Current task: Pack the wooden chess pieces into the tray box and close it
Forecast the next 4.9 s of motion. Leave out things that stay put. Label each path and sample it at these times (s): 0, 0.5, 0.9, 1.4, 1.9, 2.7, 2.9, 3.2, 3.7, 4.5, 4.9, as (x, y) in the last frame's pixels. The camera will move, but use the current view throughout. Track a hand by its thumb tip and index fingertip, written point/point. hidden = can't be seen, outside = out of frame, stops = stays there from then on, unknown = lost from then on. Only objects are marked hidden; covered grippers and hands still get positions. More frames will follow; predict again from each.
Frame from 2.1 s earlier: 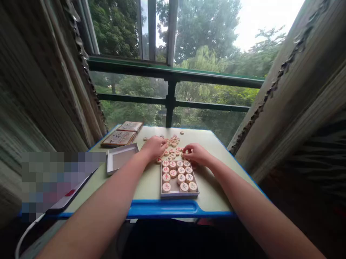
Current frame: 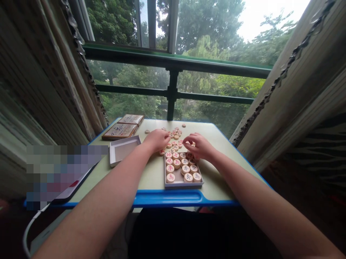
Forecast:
round wooden chess piece: hidden (183, 147) (184, 147) (182, 149) (178, 169) (178, 176) stops
left hand: (169, 138)/(169, 140) (158, 133)/(166, 129) (159, 134)/(166, 130) (159, 134)/(166, 131) (161, 134)/(167, 132) (162, 134)/(168, 133) (162, 133)/(168, 133) (162, 133)/(168, 132) (162, 133)/(168, 132) (161, 142)/(168, 141) (158, 119)/(163, 122)
right hand: (184, 144)/(183, 145) (183, 146)/(185, 145) (184, 146)/(185, 144) (182, 151)/(182, 148) (180, 173)/(180, 170) (179, 178)/(179, 174) (179, 178)/(180, 175) (179, 173)/(182, 175) (178, 173)/(182, 176) (194, 137)/(193, 141) (203, 137)/(208, 142)

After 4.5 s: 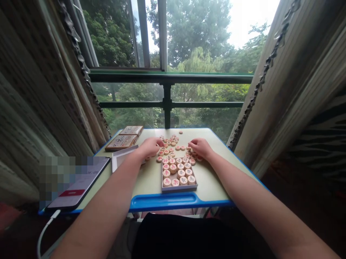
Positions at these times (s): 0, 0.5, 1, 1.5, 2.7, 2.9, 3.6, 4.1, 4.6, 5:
round wooden chess piece: hidden hidden hidden hidden (194, 160) (193, 160) (176, 179) stops
left hand: (159, 150)/(165, 148) (155, 129)/(160, 131) (166, 138)/(171, 144) unknown
right hand: (190, 143)/(189, 146) (198, 142)/(204, 147) (195, 146)/(196, 150) (194, 141)/(192, 142) (195, 167)/(191, 160) (196, 167)/(192, 161) (179, 185)/(177, 178) (179, 185)/(176, 179) (185, 180)/(177, 179) (187, 182)/(182, 179)

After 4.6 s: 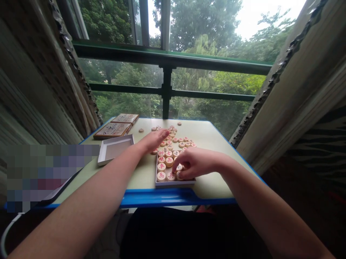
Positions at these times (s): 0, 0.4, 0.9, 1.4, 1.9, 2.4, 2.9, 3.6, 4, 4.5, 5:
round wooden chess piece: hidden hidden hidden hidden (188, 148) (189, 147) (171, 166) stops
left hand: (169, 130)/(169, 131) (169, 130)/(169, 131) (168, 130)/(167, 129) (169, 130)/(168, 130) (171, 140)/(169, 138) stops
right hand: (182, 176)/(173, 174) (184, 177)/(179, 174) (182, 179)/(179, 173) (182, 178)/(179, 172) (191, 148)/(187, 147) (189, 151)/(186, 148) (173, 171)/(172, 165) (172, 171)/(172, 165) (177, 165)/(171, 164) (176, 165)/(169, 167) (176, 165)/(173, 168)

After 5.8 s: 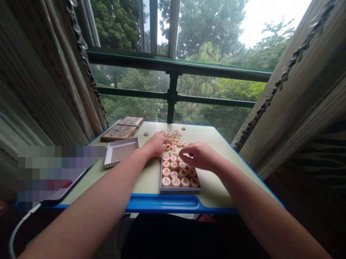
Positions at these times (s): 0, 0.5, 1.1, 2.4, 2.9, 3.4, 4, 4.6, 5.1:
round wooden chess piece: hidden hidden (167, 143) (181, 142) (180, 146) (175, 170) stops
left hand: (165, 143)/(172, 143) (170, 142)/(174, 143) (168, 142)/(167, 141) (181, 143)/(180, 144) (177, 138)/(176, 138) (168, 124)/(167, 128) (171, 129)/(170, 132) stops
right hand: (183, 155)/(181, 158) (193, 138)/(192, 140) (198, 138)/(196, 140) (181, 146)/(181, 140) (180, 151)/(179, 148) (175, 176)/(175, 169) (177, 174)/(176, 170) stops

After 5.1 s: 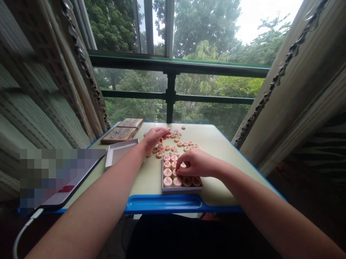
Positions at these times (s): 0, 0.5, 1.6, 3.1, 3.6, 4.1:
empty white box tray: (121, 153) (121, 153) (121, 153) (118, 154) (113, 157) (121, 151)
left hand: (171, 128)/(171, 134) (172, 134)/(170, 137) (172, 132)/(177, 131) (112, 165)/(112, 153) (116, 171)/(112, 154) (116, 171)/(115, 159)
right hand: (178, 171)/(177, 170) (182, 150)/(183, 150) (201, 171)/(184, 148) (133, 156)/(143, 146) (124, 158)/(132, 147) (130, 166)/(131, 157)

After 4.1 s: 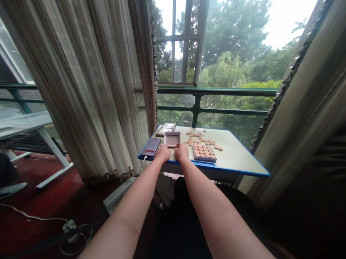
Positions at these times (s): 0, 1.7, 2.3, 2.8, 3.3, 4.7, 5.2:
empty white box tray: (172, 140) (177, 140) (172, 137) (175, 137) (181, 135) (172, 146) (172, 146)
left hand: (170, 149)/(168, 144) (178, 150)/(167, 139) (171, 143)/(170, 140) (172, 143)/(172, 141) (172, 147)/(170, 141) (161, 131)/(161, 133) (161, 131)/(162, 130)
right hand: (177, 147)/(176, 144) (178, 142)/(180, 139) (182, 140)/(187, 137) (175, 141)/(175, 139) (179, 140)/(178, 141) (168, 133)/(170, 134) (172, 128)/(173, 129)

